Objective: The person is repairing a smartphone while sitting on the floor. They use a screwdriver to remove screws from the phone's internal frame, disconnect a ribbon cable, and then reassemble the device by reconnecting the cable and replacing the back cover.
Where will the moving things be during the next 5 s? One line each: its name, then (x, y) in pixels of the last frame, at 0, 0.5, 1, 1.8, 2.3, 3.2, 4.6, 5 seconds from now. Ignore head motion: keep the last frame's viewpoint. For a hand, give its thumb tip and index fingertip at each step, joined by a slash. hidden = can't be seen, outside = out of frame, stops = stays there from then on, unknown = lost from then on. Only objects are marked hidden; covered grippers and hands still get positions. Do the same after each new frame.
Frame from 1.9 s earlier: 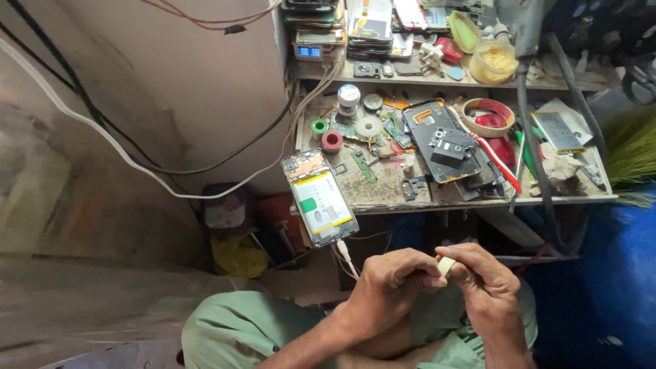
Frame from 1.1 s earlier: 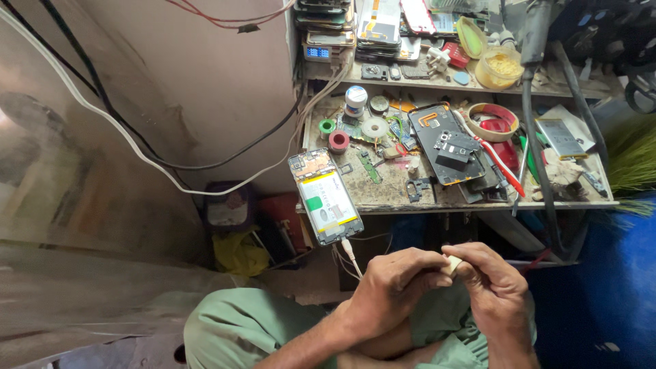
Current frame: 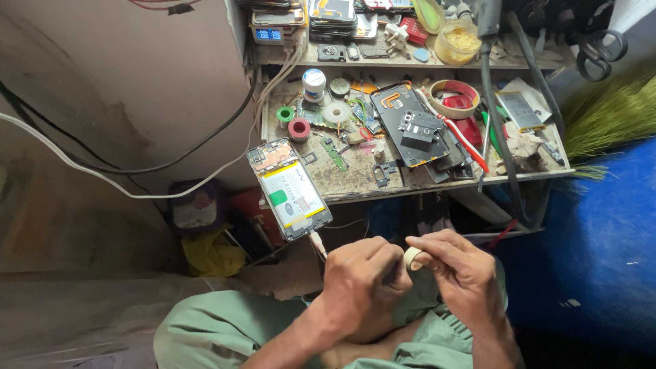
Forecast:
small cream tape roll: (412, 258) (423, 256) (417, 252) (420, 246) (416, 251) (414, 250) (412, 237) (407, 238)
left hand: (399, 265)/(393, 264) (413, 270)/(416, 252) (406, 266)/(407, 258) (408, 263)/(406, 252) (402, 262)/(397, 254) (409, 265)/(409, 253) (398, 252)/(381, 204) (397, 249)/(395, 239)

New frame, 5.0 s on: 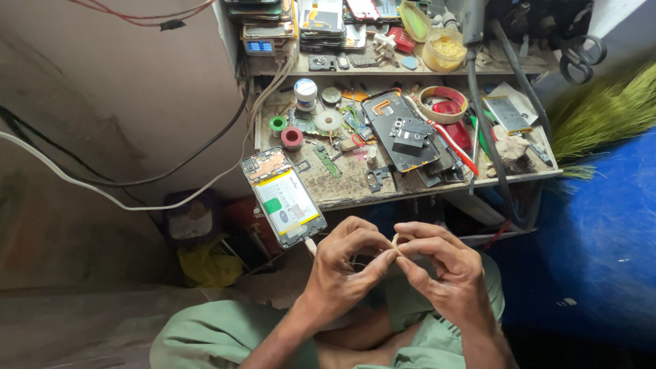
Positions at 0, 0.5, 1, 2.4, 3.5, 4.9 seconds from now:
small cream tape roll: (397, 244) (403, 292) (499, 163) (489, 160) stops
small strip of tape: (391, 247) (336, 238) (277, 231) (312, 232) (359, 221) (350, 215)
opened smartphone with exposed battery: (284, 197) (284, 197) (284, 197) (284, 197) (301, 221) (347, 242)
white charging cable: (312, 246) (312, 246) (312, 246) (312, 246) (342, 281) (368, 299)
left hand: (389, 255)/(386, 245) (346, 231)/(347, 231) (284, 243)/(280, 221) (283, 227)/(310, 227) (293, 212)/(288, 183) (348, 234)/(340, 216)
right hand: (401, 261)/(402, 249) (408, 316)/(416, 306) (498, 156)/(508, 146) (333, 231)/(334, 233) (356, 250)/(365, 227) (356, 216)/(362, 215)

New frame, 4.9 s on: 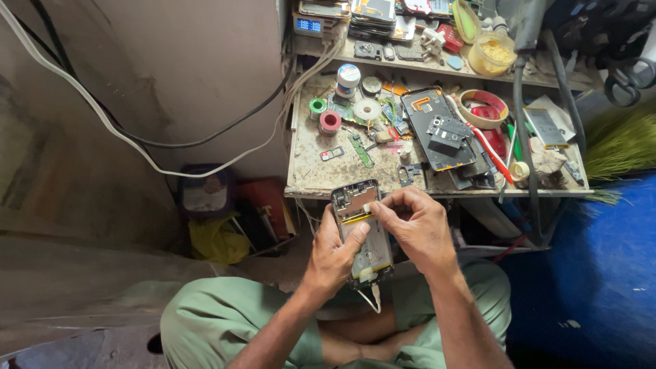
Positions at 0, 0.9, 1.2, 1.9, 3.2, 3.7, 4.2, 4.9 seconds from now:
small strip of tape: (369, 208) (365, 205) (365, 204) (364, 202) (322, 185) (337, 189) (342, 191) hidden
opened smartphone with exposed battery: (363, 234) (359, 232) (358, 231) (356, 230) (316, 216) (329, 218) (335, 219) (372, 242)
black plastic motherboard cover: (447, 135) (447, 135) (447, 135) (447, 135) (447, 135) (442, 136) (496, 88) (395, 222)
white charging cable: (376, 293) (375, 294) (373, 292) (373, 292) (334, 280) (341, 284) (342, 285) (371, 305)
left hand: (365, 226)/(358, 208) (359, 224)/(353, 206) (359, 224)/(354, 204) (359, 223)/(355, 201) (316, 205)/(306, 183) (327, 207)/(323, 179) (332, 208)/(331, 180) (357, 231)/(372, 206)
right hand: (375, 210)/(381, 209) (400, 200)/(395, 188) (386, 203)/(380, 189) (388, 194)/(372, 188) (468, 149)/(481, 125) (452, 138)/(457, 112) (525, 71)/(512, 72) (408, 215)/(408, 198)

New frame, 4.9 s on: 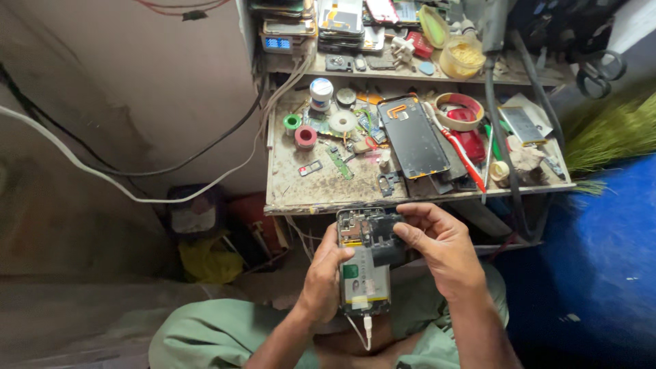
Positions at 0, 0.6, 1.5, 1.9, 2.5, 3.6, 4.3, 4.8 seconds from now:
opened smartphone with exposed battery: (364, 261) (365, 260) (363, 269) (362, 281) (358, 282) (336, 267) (326, 264) (325, 267)
black plastic motherboard cover: (386, 238) (365, 235) (362, 243) (362, 253) (357, 253) (330, 235) (320, 233) (319, 237)
white charging cable: (368, 325) (367, 319) (364, 330) (361, 344) (360, 347) (345, 326) (340, 324) (337, 330)
left hand: (348, 250)/(362, 222) (349, 239)/(363, 227) (346, 240)/(361, 239) (347, 235)/(361, 244) (347, 236)/(358, 240) (335, 233)/(339, 227) (325, 229)/(328, 223) (327, 232)/(329, 226)
right hand: (399, 229)/(398, 211) (383, 230)/(385, 212) (381, 233)/(379, 215) (381, 238)/(376, 228) (381, 237)/(370, 228) (442, 179)/(442, 159) (460, 165)/(461, 155) (429, 184)/(425, 167)

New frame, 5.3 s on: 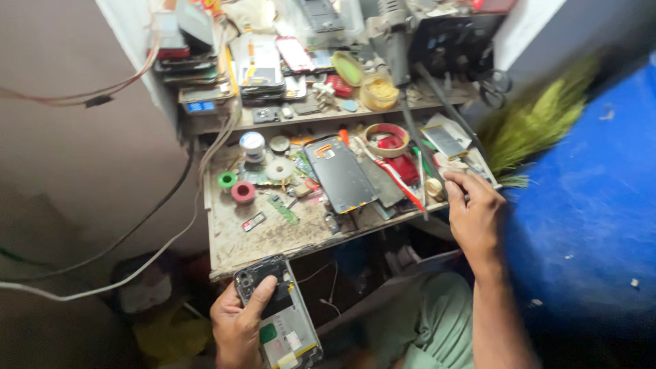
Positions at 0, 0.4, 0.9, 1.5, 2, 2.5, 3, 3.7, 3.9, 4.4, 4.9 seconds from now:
opened smartphone with exposed battery: (279, 316) (287, 313) (292, 317) (286, 316) (283, 282) (260, 288) (264, 309) stops
black plastic motherboard cover: (264, 287) (273, 284) (279, 290) (275, 287) (281, 279) (251, 268) (249, 279) (253, 276) stops
small grey screwdriver: hidden hidden hidden hidden hidden (400, 140) (313, 216) (295, 229) (296, 228) (298, 250) (292, 264)
white charging cable: outside outside outside outside hidden hidden hidden (290, 366) (289, 365) (293, 368) outside
left hand: (269, 281)/(271, 270) (278, 279)/(278, 268) (283, 287)/(283, 277) (281, 280)/(283, 274) (287, 279)/(286, 263) (254, 259)/(258, 247) (246, 275)/(250, 266) (252, 272)/(236, 250) (251, 273)/(230, 247) (255, 274)/(259, 260) (262, 275)/(264, 262)
right hand: (450, 181)/(448, 172) (441, 193)/(443, 186) (412, 181)/(409, 172) (395, 182)/(386, 162) (397, 194)/(387, 167) (407, 141)/(396, 136) (316, 213)/(319, 215) (285, 234)/(286, 219) (284, 232)/(284, 219) (293, 258)/(292, 241) (293, 272)/(288, 259)

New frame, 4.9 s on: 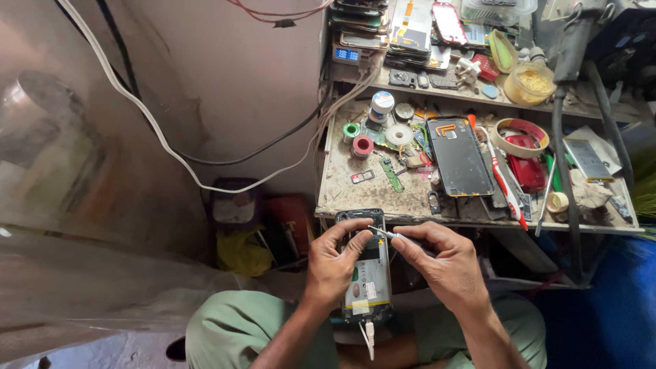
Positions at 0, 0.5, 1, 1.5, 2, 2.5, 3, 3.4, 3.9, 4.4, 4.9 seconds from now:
small grey screwdriver: (399, 238) (401, 241) (406, 239) (413, 246) (411, 245) (409, 245) (400, 242) (401, 240) (402, 241) (401, 241) (396, 238)
white charging cable: (370, 331) (371, 330) (369, 330) (369, 325) (368, 325) (369, 325) (367, 321) stops
right hand: (398, 245)/(395, 231) (399, 248)/(399, 235) (403, 248)/(407, 234) (408, 254)/(411, 239) (405, 253)/(410, 239) (401, 252)/(406, 239) (394, 246)/(404, 240) (392, 252)/(402, 232) (396, 256)/(404, 238) (394, 250)/(400, 241) (391, 245)/(404, 236)

